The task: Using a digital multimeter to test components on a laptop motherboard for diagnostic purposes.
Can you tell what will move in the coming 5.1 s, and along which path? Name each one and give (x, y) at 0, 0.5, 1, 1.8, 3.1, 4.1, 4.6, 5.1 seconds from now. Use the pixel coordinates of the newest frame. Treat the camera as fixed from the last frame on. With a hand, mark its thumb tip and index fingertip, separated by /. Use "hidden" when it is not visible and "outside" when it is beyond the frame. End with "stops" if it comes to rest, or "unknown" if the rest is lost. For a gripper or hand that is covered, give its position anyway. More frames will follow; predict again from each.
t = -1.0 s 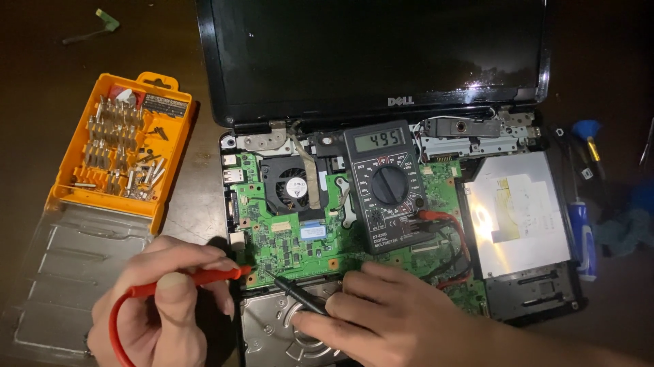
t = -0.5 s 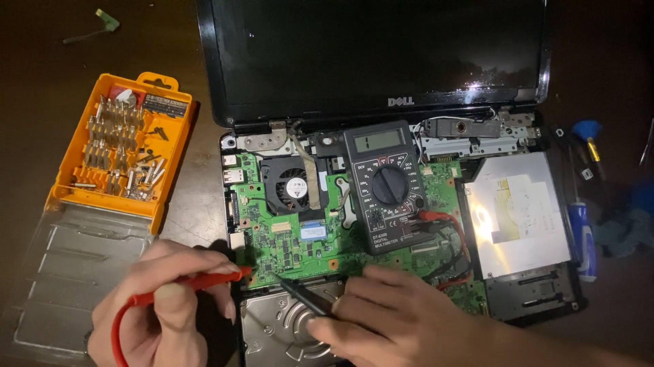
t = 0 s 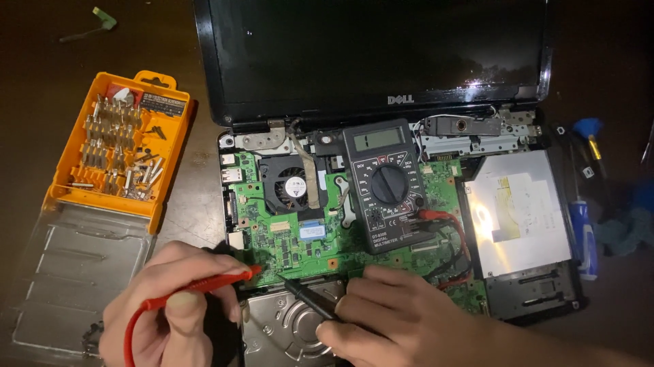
right hand: (325, 362)/(326, 331) (326, 366)/(323, 331) (329, 366)/(321, 331) (330, 361)/(321, 330) outside/(320, 331) (326, 365)/(309, 331) outside/(312, 326) outside/(312, 321)

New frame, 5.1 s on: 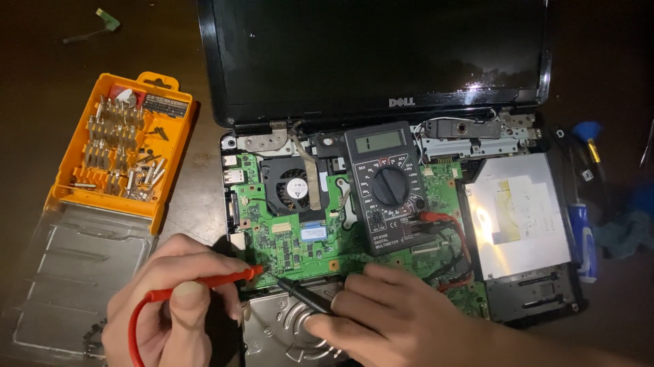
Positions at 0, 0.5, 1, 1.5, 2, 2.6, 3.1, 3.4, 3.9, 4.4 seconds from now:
right hand: outside/(313, 322) outside/(315, 323) outside/(316, 318) outside/(318, 314) outside/(319, 315) outside/(316, 310) (323, 366)/(317, 310) (322, 358)/(317, 310) (323, 366)/(318, 311) (321, 353)/(319, 315)

